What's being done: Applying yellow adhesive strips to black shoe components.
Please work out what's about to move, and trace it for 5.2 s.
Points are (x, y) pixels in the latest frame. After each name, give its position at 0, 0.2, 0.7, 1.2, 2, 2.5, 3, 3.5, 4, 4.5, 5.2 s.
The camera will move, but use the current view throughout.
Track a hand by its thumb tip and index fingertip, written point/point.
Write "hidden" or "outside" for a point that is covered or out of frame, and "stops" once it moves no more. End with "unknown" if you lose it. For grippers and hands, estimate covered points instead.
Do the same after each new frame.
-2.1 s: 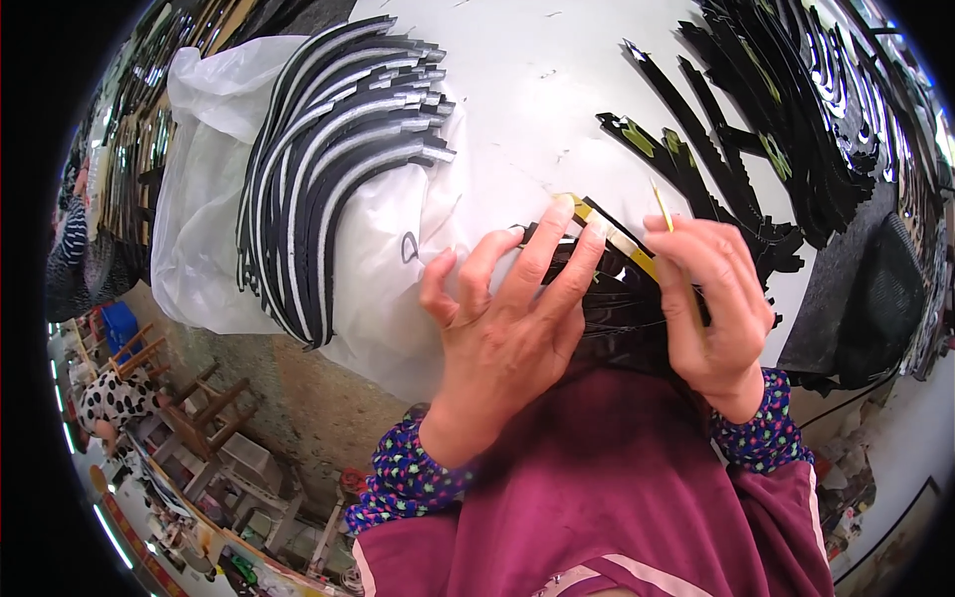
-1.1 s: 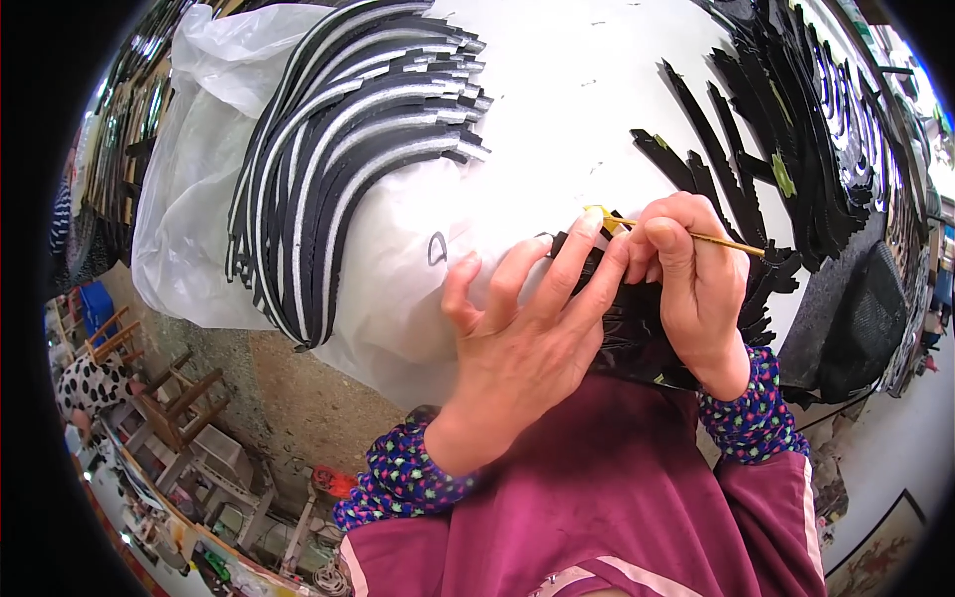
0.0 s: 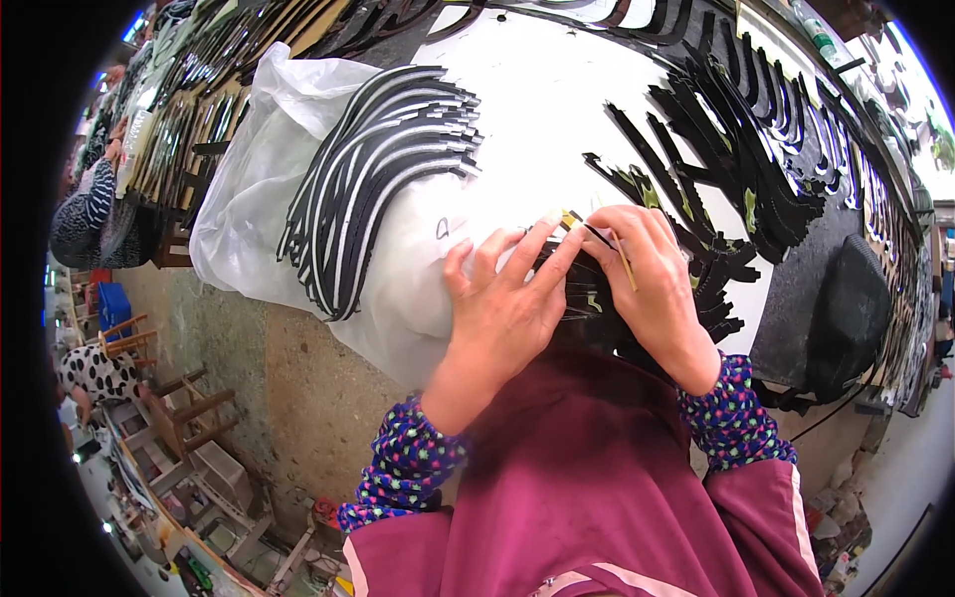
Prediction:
flat yellow-tipped strip: (588, 236) (591, 222) (608, 198) (549, 239) (557, 246) (559, 248) (557, 249) (555, 245) (557, 244) (557, 243) (534, 238)
thin brass marking pen: (624, 258) (623, 257) (636, 232) (585, 267) (578, 246) (580, 250) (582, 255) (607, 267) (601, 235) (599, 237) (572, 252)
left hand: (550, 279)/(575, 234) (548, 274)/(559, 233) (539, 286)/(542, 256) (538, 294)/(537, 257) (541, 303)/(542, 272) (540, 303)/(543, 272) (535, 299)/(541, 263) (535, 301)/(553, 259) (534, 302)/(553, 260) (538, 300)/(552, 263) (520, 289)/(539, 255)
right hand: (598, 235)/(602, 217) (606, 234)/(607, 215) (622, 217)/(622, 199) (575, 261)/(565, 236) (586, 271)/(565, 240) unknown

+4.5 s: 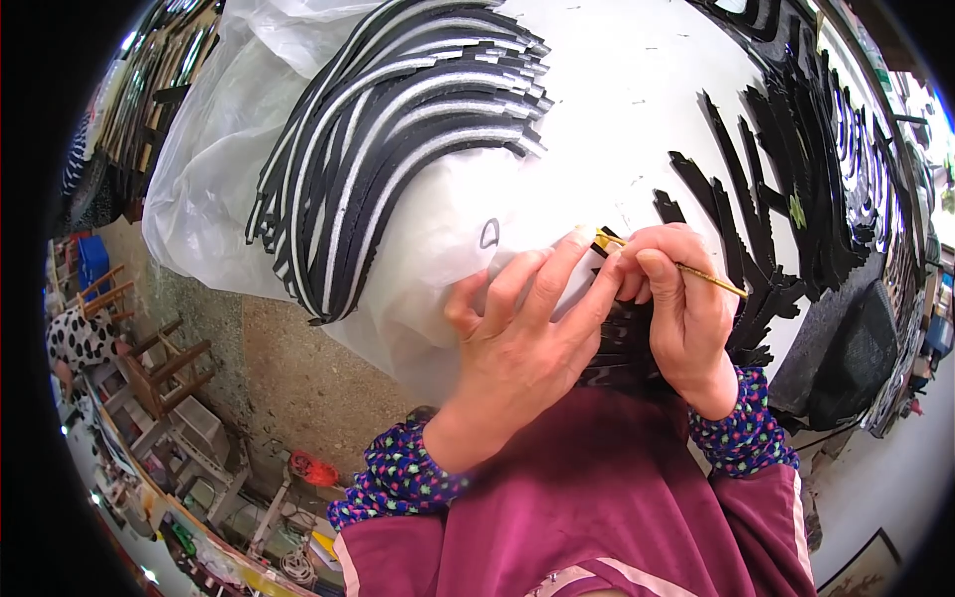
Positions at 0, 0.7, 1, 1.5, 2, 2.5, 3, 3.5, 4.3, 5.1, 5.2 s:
flat yellow-tipped strip: (610, 246) (591, 242) (597, 239) (624, 170) (711, 169) (836, 278) (820, 275) (818, 275) (817, 274) (828, 258) (823, 258)
thin brass marking pen: (679, 266) (639, 272) (623, 258) (673, 240) (723, 221) (837, 316) (827, 312) (827, 311) (826, 310) (833, 300) (828, 302)
left hand: (576, 308)/(603, 271) (557, 294)/(590, 261) (542, 287)/(575, 252) (534, 279)/(560, 244) (598, 278)/(636, 238) (741, 232)/(782, 200) (737, 232)/(774, 198) (737, 228)/(772, 191) (738, 224)/(771, 184) (604, 395)/(597, 365) (588, 351)/(589, 324)
right hand: (638, 250)/(626, 240) (624, 264)/(632, 239) (607, 260)/(617, 239) (639, 211)/(643, 178) (717, 188)/(733, 174) (832, 292)/(844, 285) (819, 293)/(828, 284) (817, 292)/(828, 284) (815, 292)/(826, 284) (829, 278)/(835, 268) (825, 275)/(830, 264)

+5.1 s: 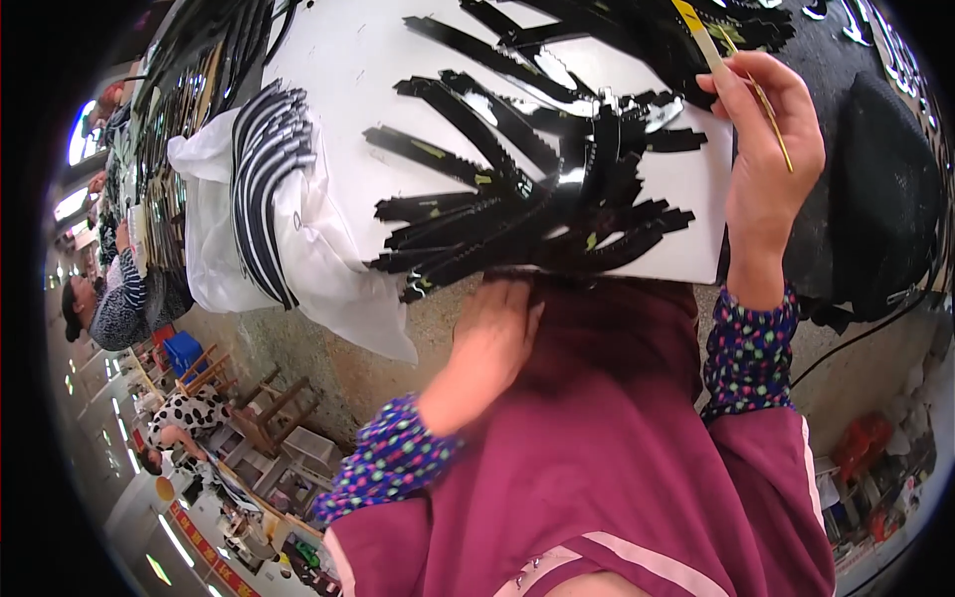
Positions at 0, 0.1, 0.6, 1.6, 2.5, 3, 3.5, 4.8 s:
flat yellow-tipped strip: (706, 45) (698, 50) (696, 58) (699, 82) (695, 90) (695, 92) (696, 93) (682, 48)
thin brass marking pen: (760, 99) (756, 106) (746, 104) (745, 121) (740, 121) (741, 123) (741, 124) (738, 92)
curved black shoe strip: hidden (570, 277) (592, 379) hidden hidden hidden hidden hidden
left hand: (546, 319)/(535, 289) (542, 279)/(530, 252) (529, 405)/(534, 380) (538, 84)/(577, 25) (540, 87)/(578, 16) (538, 82)/(572, 12) (539, 79)/(567, 10) (439, 260)/(425, 217)
right hand: (725, 70)/(732, 54) (717, 69)/(720, 53) (714, 77)/(720, 64) (715, 103)/(724, 88) (707, 114)/(722, 97) (707, 115)/(720, 96) (708, 114)/(721, 98) (710, 67)/(707, 52)

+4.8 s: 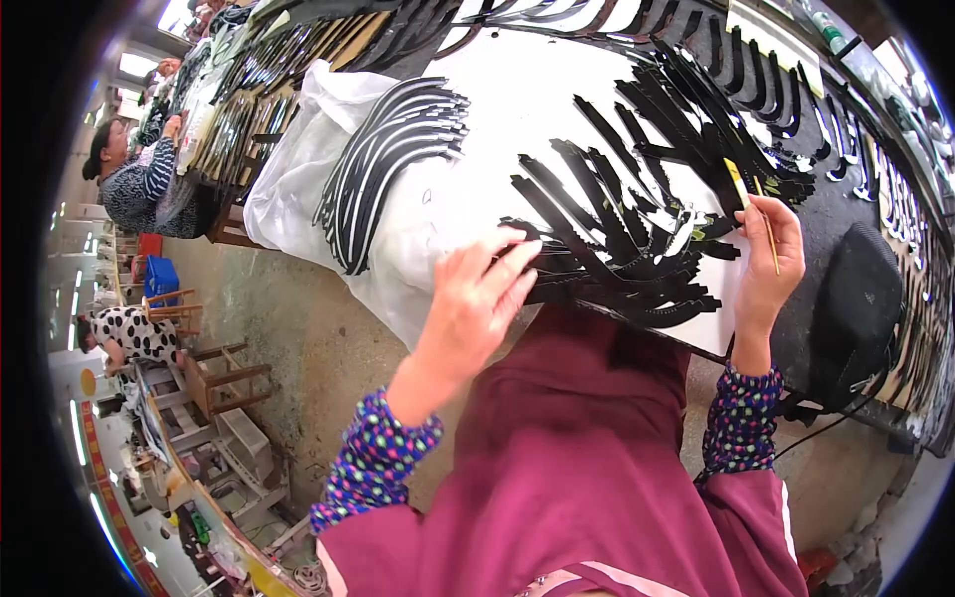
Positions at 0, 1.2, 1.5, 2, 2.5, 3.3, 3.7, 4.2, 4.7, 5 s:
flat yellow-tipped strip: (740, 190) (546, 208) (564, 203) (545, 213) stops
thin brass marking pen: (767, 227) (570, 233) (591, 227) (567, 238) (563, 238) (562, 239) (564, 239) (578, 264) stops
left hand: (535, 280)/(540, 243) (529, 256)/(527, 213) (531, 260)/(536, 219) (526, 254)/(527, 221) (525, 246)/(527, 224) (528, 251)/(527, 224) (521, 244)/(527, 221) (522, 243)/(536, 213) (515, 244)/(539, 216) (512, 246)/(537, 216)
right hand: (754, 207)/(755, 196) (563, 231)/(557, 207) (577, 229)/(573, 199) (560, 235)/(554, 209) (559, 237)/(551, 209) (558, 236)/(551, 209) (560, 240)/(553, 211) (577, 263)/(567, 237) stops

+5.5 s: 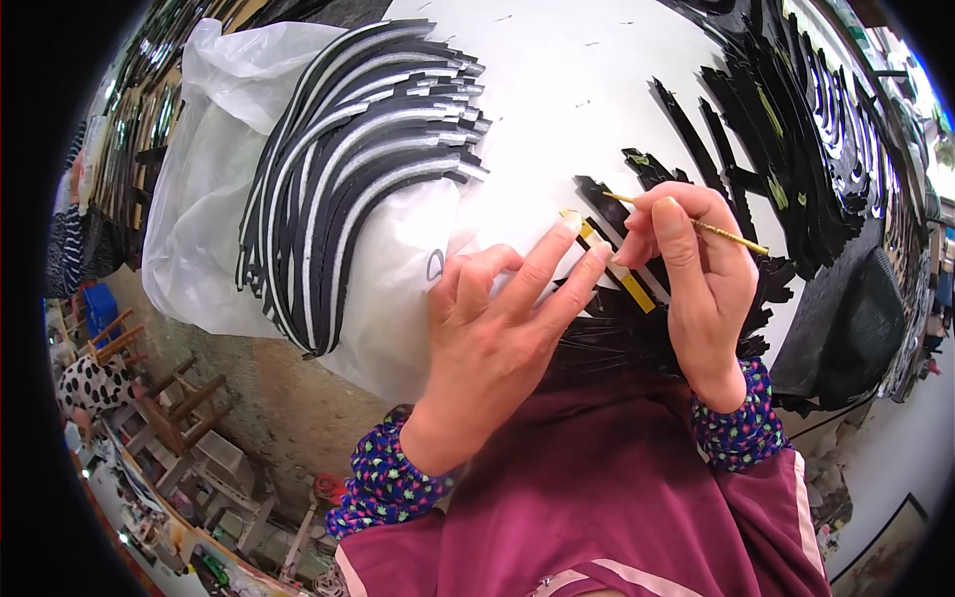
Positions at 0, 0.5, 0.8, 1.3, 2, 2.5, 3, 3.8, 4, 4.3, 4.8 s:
flat yellow-tipped strip: (613, 264) (615, 261) (612, 262) (611, 260) (611, 255) (602, 228) (815, 286) (803, 311) stops
thin brass marking pen: (689, 221) (671, 238) (667, 239) (666, 238) (621, 249) (640, 267) (814, 321) (584, 346) (592, 333) (589, 330) (582, 327)
bunch of curved black shoe strips: (743, 224) (743, 224) (743, 224) (743, 224) (743, 224) (743, 224) (743, 224) (700, 271) (697, 274) (690, 266) (666, 259)
left hand: (546, 299)/(591, 254) (548, 304)/(591, 255) (548, 305)/(593, 255) (555, 301)/(593, 258) (567, 281)/(583, 241) (559, 276)/(562, 256) (590, 243)/(662, 178) (605, 176)/(718, 191) (623, 180)/(704, 190) (618, 242)/(658, 186) (589, 271)/(595, 209)
right hand: (663, 211)/(638, 202) (633, 227)/(620, 222) (617, 228)/(610, 224) (617, 227)/(611, 223) (611, 239)/(615, 226) (619, 238)/(620, 232) (811, 299)/(819, 295) (575, 383)/(581, 343) (570, 364)/(572, 317) (567, 355)/(569, 313) (561, 349)/(564, 309)

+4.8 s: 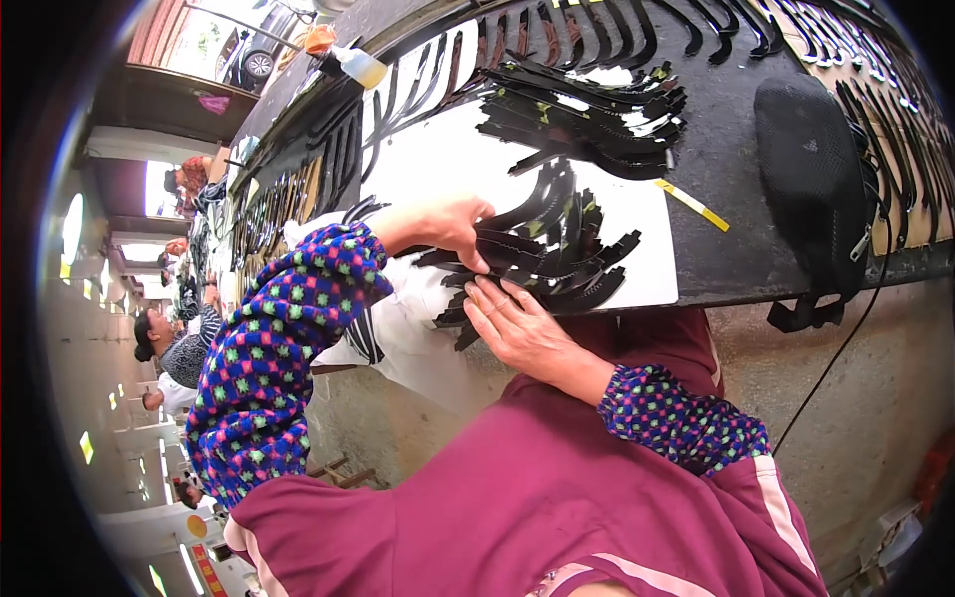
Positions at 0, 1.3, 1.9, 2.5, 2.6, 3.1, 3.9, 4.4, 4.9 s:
flat yellow-tipped strip: (692, 204) (692, 204) (692, 204) (692, 204) (692, 204) (724, 222) (527, 195) (531, 196) (520, 211)
thin brass marking pen: (501, 310) (496, 311) (506, 286) (563, 265) (594, 266) (752, 230) (542, 193) (546, 199) (534, 210)
bunch of curved black shoe strips: (545, 243) outside (612, 123) (604, 108) stops
curved black shoe strip: hidden hidden hidden (491, 241) (491, 241) (491, 241) (499, 224) (515, 205) (516, 196)
left hand: (480, 273)/(489, 239) (410, 2)/outside (545, 97)/(565, 51) (491, 299)/(493, 271) (498, 304)/(503, 279) (523, 308)/(506, 278) (498, 278)/(495, 256) (481, 263)/(491, 242) (483, 240)/(470, 230)
right hand: (494, 329)/(474, 299) (492, 332)/(471, 302) (493, 314)/(477, 280) (561, 265)/(541, 245) (592, 245)/(570, 225) (734, 223)/(733, 209) (529, 210)/(517, 182) (531, 222)/(520, 185) (514, 235)/(506, 202)

